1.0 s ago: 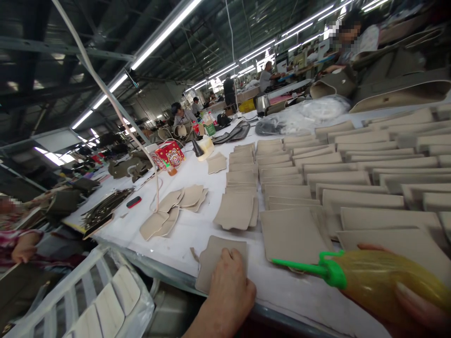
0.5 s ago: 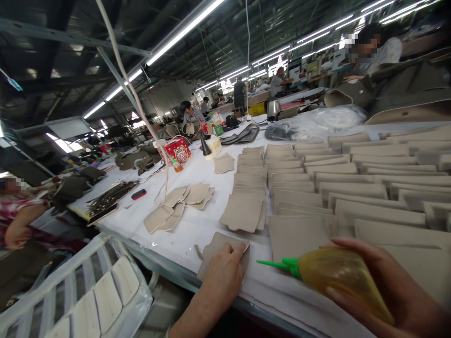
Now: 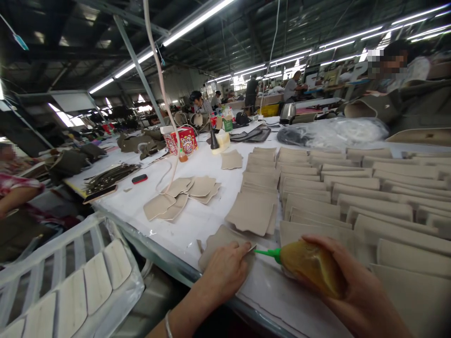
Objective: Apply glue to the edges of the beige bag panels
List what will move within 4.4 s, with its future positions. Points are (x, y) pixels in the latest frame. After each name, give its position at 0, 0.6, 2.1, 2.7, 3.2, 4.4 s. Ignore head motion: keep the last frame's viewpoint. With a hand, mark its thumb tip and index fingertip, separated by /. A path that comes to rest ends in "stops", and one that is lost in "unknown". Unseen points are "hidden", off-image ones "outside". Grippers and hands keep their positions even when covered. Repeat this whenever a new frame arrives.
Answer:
yellow glue bottle with green nozzle: (310, 266) (303, 261) (306, 265) (304, 285) (307, 287) (305, 270)
small beige bag panel: (243, 255) (244, 258) (246, 263) stops
right hand: (307, 267)/(306, 244) (315, 268)/(298, 244) (296, 267)/(299, 244) (294, 287)/(294, 261) (295, 292)/(297, 263) (300, 273)/(301, 251)

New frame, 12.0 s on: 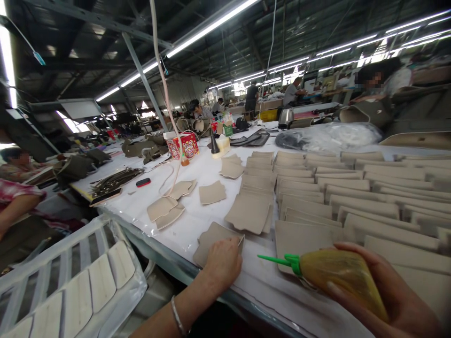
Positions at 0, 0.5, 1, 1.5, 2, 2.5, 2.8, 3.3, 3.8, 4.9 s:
yellow glue bottle with green nozzle: (337, 277) (290, 256) (286, 255) (291, 250) (290, 255) (288, 259) (289, 268) (284, 280) (288, 277) (289, 266)
small beige bag panel: (234, 248) (238, 257) (240, 256) (240, 256) (241, 258) (239, 259) stops
left hand: (232, 254)/(237, 249) (235, 256)/(248, 249) (237, 257)/(249, 251) (237, 258)/(249, 253) (236, 257)/(250, 250) (233, 256)/(249, 242) stops
right hand: (333, 276)/(340, 250) (286, 260)/(287, 237) (293, 259)/(280, 237) (287, 254)/(287, 233) (282, 255)/(286, 236) (280, 258)/(287, 242) (280, 270)/(285, 249) (278, 278)/(281, 255) (281, 284)/(285, 258) (283, 271)/(286, 248)

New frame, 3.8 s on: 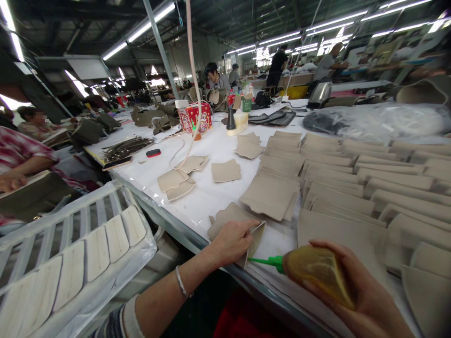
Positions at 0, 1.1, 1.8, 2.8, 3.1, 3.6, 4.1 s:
yellow glue bottle with green nozzle: (314, 271) (319, 261) (323, 246) (322, 249) (324, 249) (323, 248) (318, 261)
right hand: (306, 278)/(310, 250) (311, 265)/(315, 240) (319, 250)/(321, 227) (319, 253)/(323, 231) (320, 251)/(325, 230) (314, 250)/(322, 229) (308, 263)/(314, 240)

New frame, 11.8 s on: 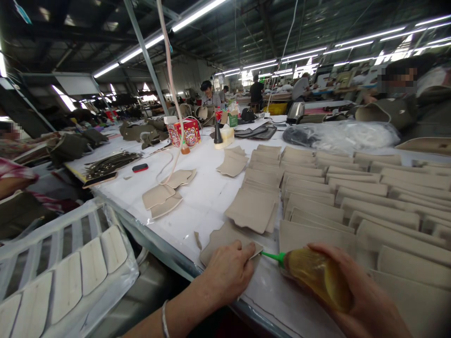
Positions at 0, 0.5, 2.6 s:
yellow glue bottle with green nozzle: (316, 274) (320, 270) (312, 307)
small beige bag panel: (249, 259) (250, 257) (249, 268)
right hand: (317, 279)/(313, 251) (311, 275)/(314, 249) (305, 299)/(308, 271)

